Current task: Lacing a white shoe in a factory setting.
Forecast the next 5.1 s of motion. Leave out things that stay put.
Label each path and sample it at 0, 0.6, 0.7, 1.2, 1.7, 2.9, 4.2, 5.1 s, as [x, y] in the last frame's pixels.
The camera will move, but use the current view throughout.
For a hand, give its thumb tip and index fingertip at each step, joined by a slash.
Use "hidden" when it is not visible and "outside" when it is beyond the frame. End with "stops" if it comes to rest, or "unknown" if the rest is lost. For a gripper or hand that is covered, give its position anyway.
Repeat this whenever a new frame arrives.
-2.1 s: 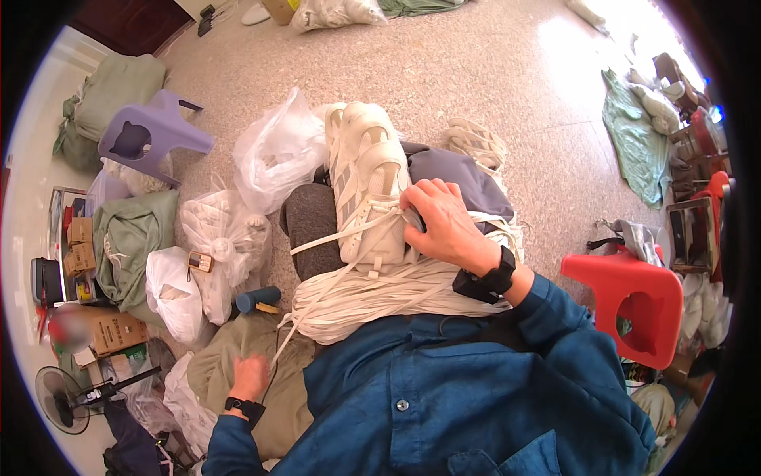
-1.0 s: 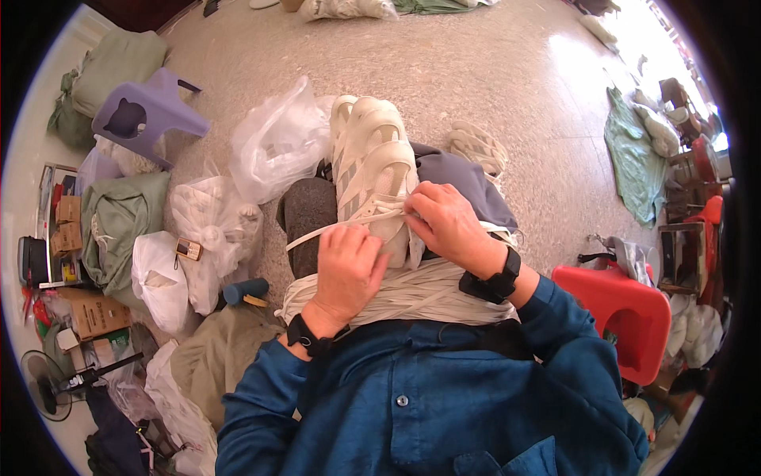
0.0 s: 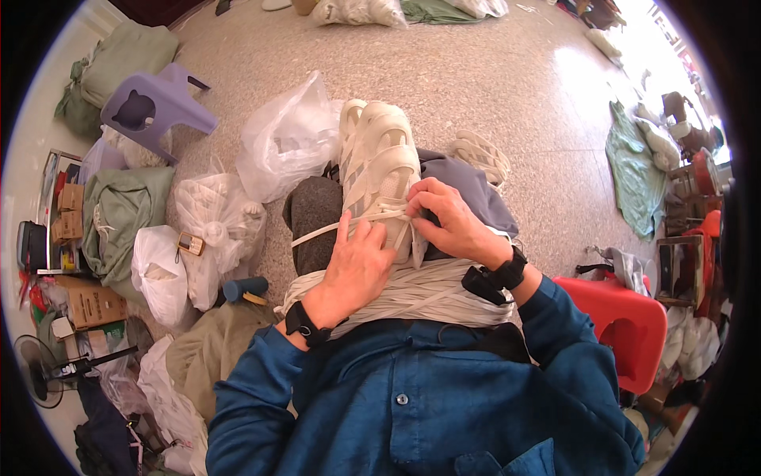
flat white shoelace: [384, 214] [391, 213] [388, 214] [386, 222] [403, 218] [433, 208] [390, 193] [389, 184]
left hand: [385, 263]/[384, 259] [376, 227]/[384, 210] [358, 249]/[368, 233] [377, 265]/[390, 244] [371, 271]/[381, 249] [357, 210]/[352, 205] [374, 200]/[370, 198] [369, 198]/[372, 186]
right hand: [418, 221]/[414, 215] [419, 219]/[415, 210] [422, 217]/[416, 208] [405, 231]/[399, 207] [433, 180]/[427, 181] [567, 189]/[558, 185] [415, 194]/[408, 179] [415, 199]/[406, 170]

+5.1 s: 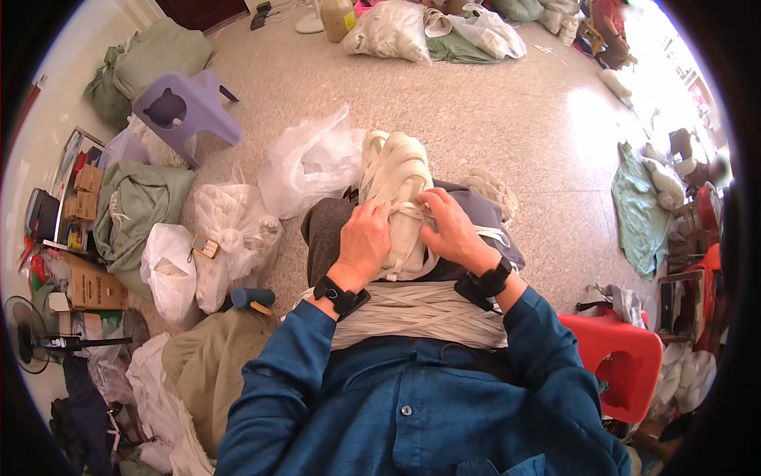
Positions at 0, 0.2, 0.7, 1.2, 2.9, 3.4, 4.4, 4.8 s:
flat white shoelace: [405, 209] [406, 209] [395, 209] [424, 221] [404, 217] [412, 220] stops
left hand: [386, 220]/[390, 210] [388, 219]/[390, 211] [385, 214]/[387, 213] [388, 224]/[388, 210] [349, 241]/[348, 242] [389, 247]/[384, 229] [394, 233]/[384, 226] [389, 229]/[385, 218]
right hand: [428, 225]/[422, 198] [430, 225]/[424, 200] [395, 225]/[407, 223] [495, 248]/[504, 258] [438, 235]/[437, 223] [451, 242]/[457, 243] [432, 236]/[438, 231] [463, 270]/[473, 268]

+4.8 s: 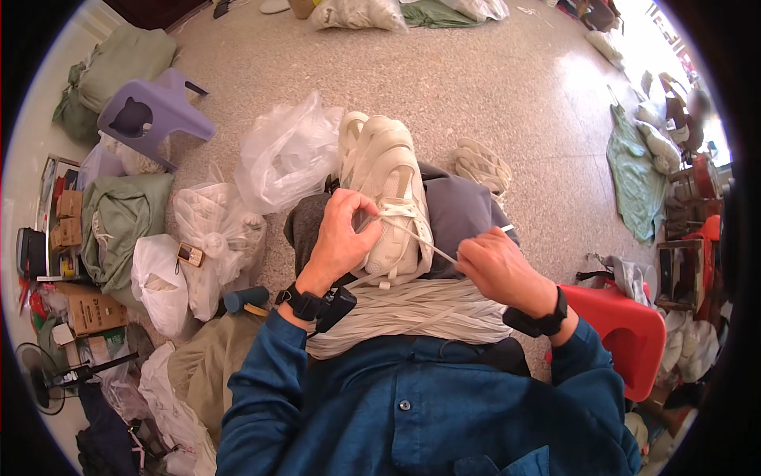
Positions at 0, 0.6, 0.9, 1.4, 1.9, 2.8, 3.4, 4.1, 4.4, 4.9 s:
flat white shoelace: [402, 218] [404, 213] [401, 210] [408, 213] [408, 210] [397, 222] [394, 218] [397, 213] [390, 217] [381, 216]
left hand: [374, 225]/[370, 214] [407, 241]/[402, 231] [396, 245]/[398, 238] [403, 241]/[404, 227] [404, 223]/[402, 221] [256, 270]/[299, 185] [192, 255]/[199, 248] [173, 290]/[175, 301] [305, 263]/[314, 263] [368, 229]/[369, 227]
right hand: [460, 266]/[471, 263] [419, 302]/[414, 294] [423, 299]/[420, 291] [423, 287]/[418, 279] [422, 282]/[426, 278] [435, 284]/[451, 285] [595, 229]/[589, 248] [648, 269]/[643, 267] [541, 228]/[534, 220] [404, 227]/[401, 225]

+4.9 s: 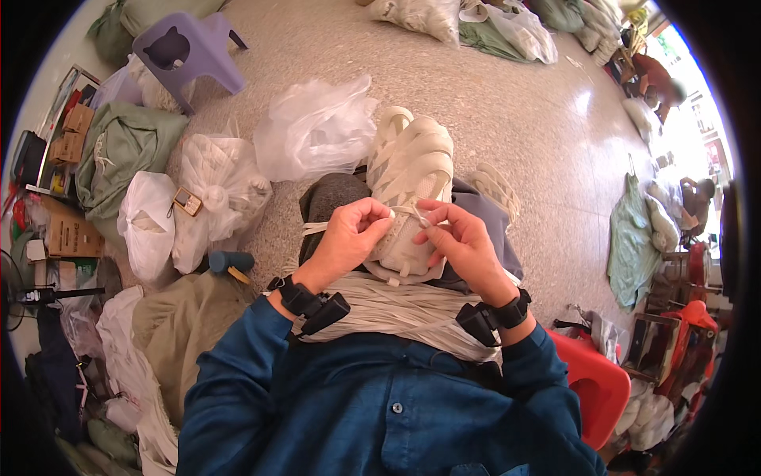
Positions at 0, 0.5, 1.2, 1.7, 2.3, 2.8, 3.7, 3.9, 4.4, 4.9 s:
flat white shoelace: [407, 212] [419, 211] [418, 212] [415, 211] [410, 208] [411, 209] [415, 216] [423, 219] [413, 220] [414, 215]
left hand: [389, 221]/[390, 219] [390, 210]/[391, 204] [437, 257]/[427, 223] [431, 255]/[424, 229] [421, 246]/[430, 227] [427, 236]/[429, 235] [391, 235]/[399, 220] [402, 229]/[413, 219] [400, 237]/[402, 231] [393, 224]/[388, 220]
right hand: [427, 229]/[424, 226] [458, 246]/[453, 249] [454, 234]/[455, 231] [448, 233]/[451, 230] [434, 236]/[446, 239] [437, 240]/[443, 243] [422, 259]/[427, 256] [424, 267]/[427, 264] [415, 245]/[418, 247] [448, 241]/[447, 239]

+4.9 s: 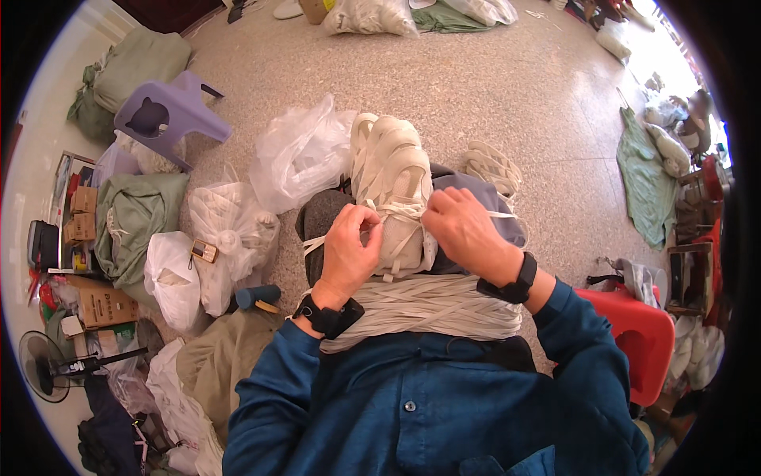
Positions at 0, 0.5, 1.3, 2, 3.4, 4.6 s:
left hand: [382, 225]/[375, 223] [387, 226]/[376, 222] [221, 306]/[216, 309] [324, 276]/[312, 261] [379, 224]/[375, 221] [395, 225]/[392, 217]
right hand: [438, 227]/[436, 226] [428, 237]/[434, 231] [432, 238]/[437, 230] [431, 238]/[424, 220] [469, 230]/[466, 221] [429, 237]/[434, 224]

